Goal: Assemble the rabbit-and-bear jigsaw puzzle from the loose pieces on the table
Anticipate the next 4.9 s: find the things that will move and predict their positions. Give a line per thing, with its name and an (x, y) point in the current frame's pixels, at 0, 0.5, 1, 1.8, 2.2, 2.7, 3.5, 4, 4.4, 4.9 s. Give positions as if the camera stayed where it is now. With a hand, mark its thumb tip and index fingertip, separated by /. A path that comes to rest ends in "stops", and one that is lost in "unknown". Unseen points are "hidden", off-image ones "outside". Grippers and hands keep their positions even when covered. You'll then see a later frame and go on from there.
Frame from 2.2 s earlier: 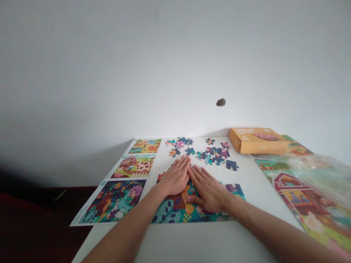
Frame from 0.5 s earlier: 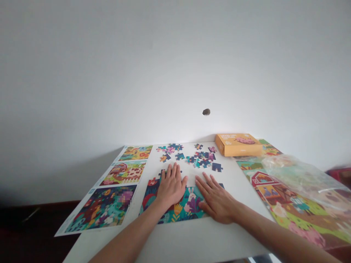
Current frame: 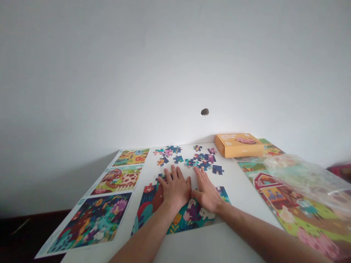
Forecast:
plain navy puzzle piece: (218, 170) (212, 167) (209, 165) (216, 169) (217, 170) (214, 166) hidden hidden hidden hidden
left hand: (188, 177)/(178, 168) (182, 175)/(181, 169) (172, 170)/(172, 164) (192, 187)/(191, 170) (188, 181)/(186, 168) (187, 180)/(186, 168) (184, 177)/(186, 170) stops
right hand: (193, 192)/(195, 169) (207, 166)/(209, 162) (206, 166)/(208, 164) (222, 165)/(216, 159) (220, 165)/(221, 164) (212, 165)/(211, 159) (211, 162)/(211, 153) (209, 160)/(210, 152) (209, 159)/(210, 152) (205, 165)/(205, 154)

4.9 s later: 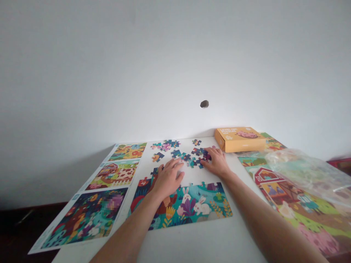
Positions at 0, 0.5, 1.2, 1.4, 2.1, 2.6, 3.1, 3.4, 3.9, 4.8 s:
orange and navy puzzle piece: (157, 157) (157, 157) (157, 157) (157, 157) (157, 157) (157, 157) (157, 157) (157, 157) (172, 157) (179, 156)
teal patterned puzzle piece: (193, 163) (193, 163) (193, 167) (194, 168) (189, 169) (190, 172) (192, 166) (192, 165) (192, 164) (194, 160)
left hand: (182, 172)/(184, 165) (182, 172)/(187, 166) (182, 173)/(185, 164) (182, 173)/(185, 164) (182, 172)/(186, 164) (183, 172)/(184, 164) (182, 173)/(185, 164) (174, 167)/(166, 161) (179, 170)/(176, 161) (182, 173)/(183, 164)
right hand: (203, 160)/(204, 149) (207, 157)/(203, 156) (201, 165)/(197, 164) (202, 164)/(197, 164) (200, 168)/(195, 167) (197, 171)/(195, 167) (195, 170)/(195, 164) (197, 168)/(194, 162) (194, 171)/(191, 161) (200, 169)/(190, 163)

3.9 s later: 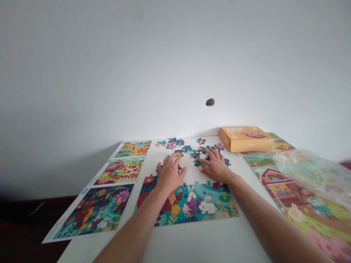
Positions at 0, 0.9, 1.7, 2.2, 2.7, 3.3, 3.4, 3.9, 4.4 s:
purple flower puzzle piece: (171, 145) (171, 145) (171, 145) (176, 144) (180, 142) hidden hidden hidden hidden
teal and navy leafy puzzle piece: hidden hidden (174, 145) (174, 145) (174, 145) (170, 149) (171, 150) (177, 152) (177, 152)
left hand: (184, 168)/(181, 159) (187, 171)/(188, 162) (178, 170)/(182, 160) stops
right hand: (199, 170)/(196, 160) (205, 168)/(195, 161) (207, 162)/(200, 159) (169, 151)/(169, 145) (179, 145)/(179, 141) (171, 153)/(172, 147) (171, 155)/(174, 148) (177, 145)/(179, 144) (170, 149)/(173, 142)

